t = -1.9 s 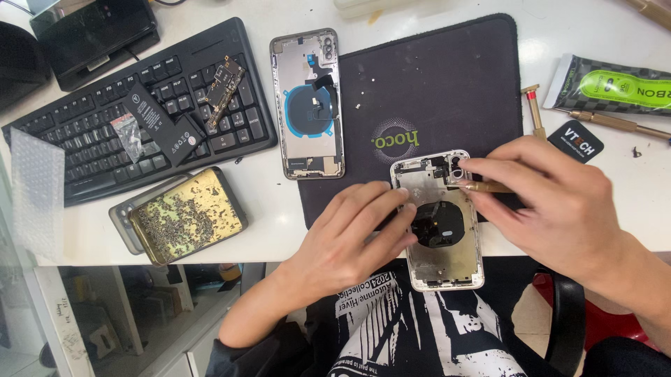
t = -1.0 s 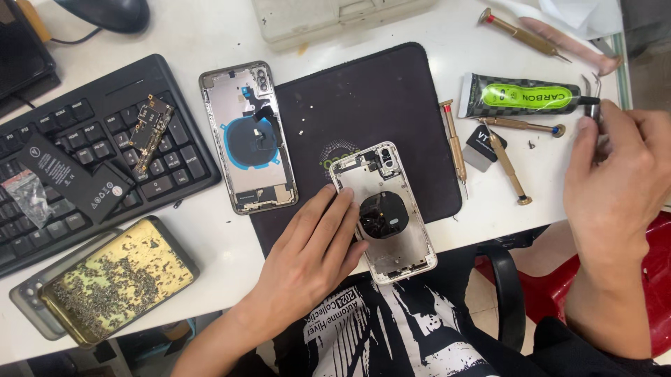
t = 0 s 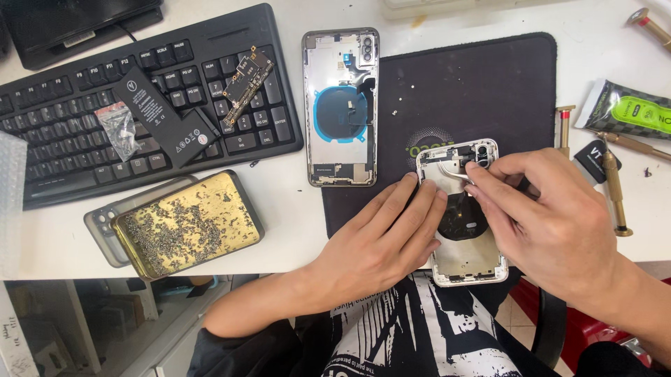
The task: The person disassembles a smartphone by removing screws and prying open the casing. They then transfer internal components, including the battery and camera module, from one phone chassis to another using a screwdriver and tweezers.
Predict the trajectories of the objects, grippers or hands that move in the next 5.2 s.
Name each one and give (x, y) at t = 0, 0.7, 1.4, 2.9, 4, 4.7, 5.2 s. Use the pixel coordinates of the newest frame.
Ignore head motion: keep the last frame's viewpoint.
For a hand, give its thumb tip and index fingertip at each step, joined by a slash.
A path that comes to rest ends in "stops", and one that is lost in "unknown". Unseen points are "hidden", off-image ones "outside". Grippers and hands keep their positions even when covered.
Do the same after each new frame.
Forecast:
white phone chassis with black coil: (462, 214) (461, 216) (460, 217) (476, 230) (484, 235) (548, 161) (558, 123)
curved metal tweezers: (472, 181) (460, 179) (452, 176) (487, 233) (571, 243) (582, 178) (477, 283)
small black flex cable part: (446, 157) (444, 160) (445, 160) (453, 191) (459, 206) (380, 201) (430, 231)
left hand: (432, 243)/(435, 193) (433, 244)/(433, 196) (431, 243)/(432, 196) (438, 214)/(431, 206) (437, 220)/(432, 212) (371, 214)/(360, 196) (410, 240)/(406, 224)
right hand: (479, 196)/(474, 169) (469, 192)/(461, 168) (463, 189)/(457, 164) (476, 235)/(472, 212) (538, 241)/(559, 210) (511, 218)/(600, 167) (435, 251)/(444, 221)

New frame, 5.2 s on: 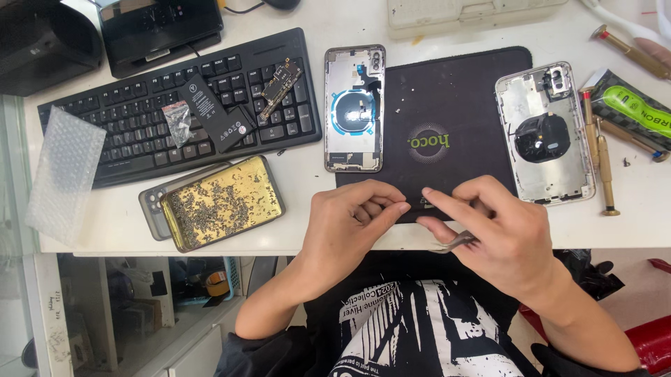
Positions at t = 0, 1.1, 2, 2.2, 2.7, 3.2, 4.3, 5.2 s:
phone chassis with blue-ringed coil: (353, 109) (350, 111) (415, 208) (440, 199) (438, 195) stops
curved metal tweezers: (459, 242) (501, 241) (543, 225) (510, 202) (476, 177) (481, 177) (464, 182) (456, 186)
small black flex cable part: (421, 203) (446, 194) (479, 172) (448, 163) (427, 146) (427, 149) (425, 149) (422, 151)
left hand: (403, 207)/(400, 196) (385, 164)/(325, 133) (444, 251)/(384, 208) (487, 242)/(418, 194) (412, 187)/(408, 145) (409, 195)/(410, 151) stops
right hand: (427, 223)/(432, 192) (466, 204)/(473, 190) (501, 190)/(513, 170) (480, 171)/(479, 154) (464, 158)/(449, 140) (457, 165)/(445, 143) (453, 169)/(441, 143) (462, 170)/(433, 148)

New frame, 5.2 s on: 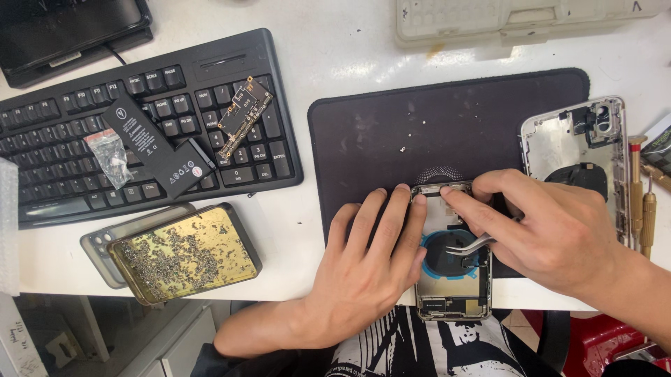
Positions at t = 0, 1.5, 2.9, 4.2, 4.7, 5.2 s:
phone chassis with blue-ringed coil: (451, 251) (451, 252) (440, 257) (441, 258) (439, 257) (437, 253)
gold precision screwdriver: (649, 217) (649, 217) (649, 217) outside (622, 75) (640, 70)
curved metal tweezers: (477, 245) (476, 248) outside hidden hidden hidden
left hand: (418, 254)/(416, 201) (417, 256)/(413, 198) (403, 251)/(402, 200) stops
right hand: (483, 217)/(450, 194) (476, 218)/(449, 195) outside outside (579, 86)/outside (580, 87)/outside

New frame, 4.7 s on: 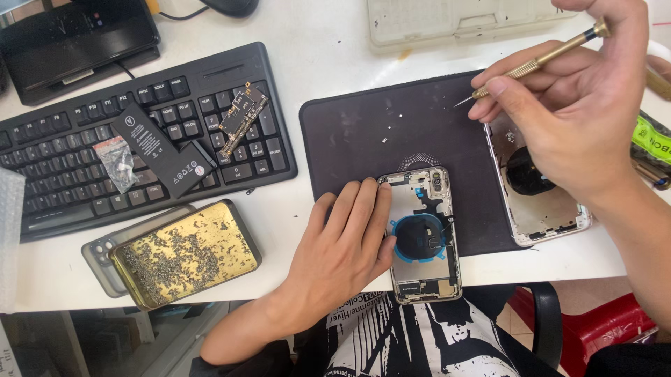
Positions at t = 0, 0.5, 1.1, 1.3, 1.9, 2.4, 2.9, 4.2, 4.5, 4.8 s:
phone chassis with blue-ringed coil: (419, 236) (418, 233) (418, 233) (418, 233) (415, 234) (409, 233) (410, 232) (404, 231) stops
gold precision screwdriver: (535, 64) (546, 58) (515, 68) (513, 69) (580, 126) (529, 218) (529, 220) (440, 164) (435, 170) (408, 179)
left hand: (390, 236)/(381, 187) (388, 237)/(380, 185) (388, 238)/(379, 187) (388, 238)/(379, 187) (385, 237)/(374, 186) (378, 234)/(370, 185) (378, 235)/(370, 185) (378, 235)/(366, 184) stops
right hand: (509, 77)/(565, 18) (511, 79)/(574, 9) (485, 83)/(535, 23) (485, 85)/(532, 24) (565, 129)/(549, 118) (509, 221)/(576, 176) (508, 221)/(569, 178) (423, 173)/(444, 128) (420, 178)/(426, 137) (403, 194)/(394, 172)

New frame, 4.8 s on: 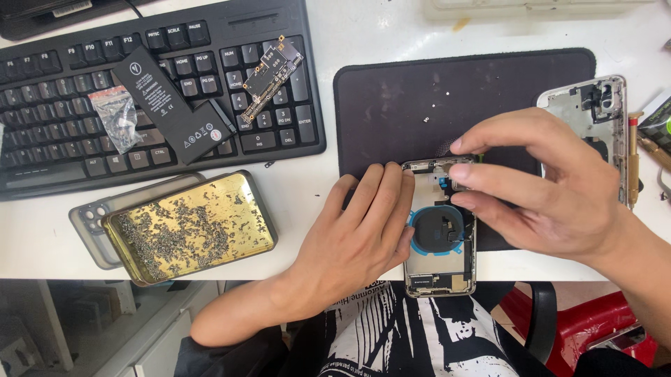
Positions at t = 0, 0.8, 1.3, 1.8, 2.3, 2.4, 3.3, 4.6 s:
phone chassis with blue-ringed coil: (439, 227) (438, 227) (437, 228) (439, 230) (440, 231) (440, 231) (442, 230) (422, 252)
gold precision screwdriver: (463, 173) (466, 167) (457, 170) (613, 56) (600, 51) (599, 57) (556, 93) (621, 144)
left hand: (406, 229)/(400, 171) (406, 227)/(401, 171) (405, 227)/(399, 172) (406, 230)/(400, 174) (406, 229)/(400, 174) (407, 229)/(401, 174) (408, 230)/(401, 174) (393, 318)/(365, 243)
right hand: (453, 189)/(456, 165) (448, 172)/(471, 145) (440, 176)/(460, 150) (586, 78)/(637, 42) (571, 60)/(646, 28) (567, 70)/(645, 32) (532, 98)/(591, 50) (574, 150)/outside

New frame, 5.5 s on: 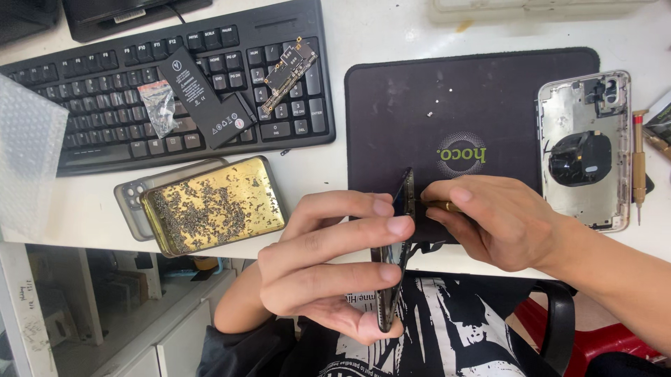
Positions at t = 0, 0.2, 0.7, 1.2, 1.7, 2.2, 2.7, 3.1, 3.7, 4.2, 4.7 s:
phone chassis with blue-ringed coil: (394, 251) (396, 245) (392, 248) (390, 245) (390, 244) (385, 244) (385, 245) (383, 242) stops
gold precision screwdriver: (446, 206) (440, 202) (421, 202) (420, 215) (421, 215) (419, 209) (421, 209) (427, 222) (423, 229) stops
left hand: (404, 325)/(392, 260) (401, 324)/(399, 264) (401, 327)/(392, 262) (405, 316)/(377, 247) (402, 312)/(372, 240) (406, 310)/(373, 241) (405, 314)/(372, 239) (403, 305)/(369, 235) (400, 305)/(367, 235) stops
right hand: (432, 213)/(454, 178) (429, 210)/(445, 176) (423, 209)/(428, 185) (418, 230)/(400, 215) (417, 228)/(397, 208) (425, 218)/(405, 202) (432, 210)/(407, 198) (415, 233)/(396, 213) (414, 239)/(393, 220) (414, 241)/(390, 223) (417, 236)/(399, 212)

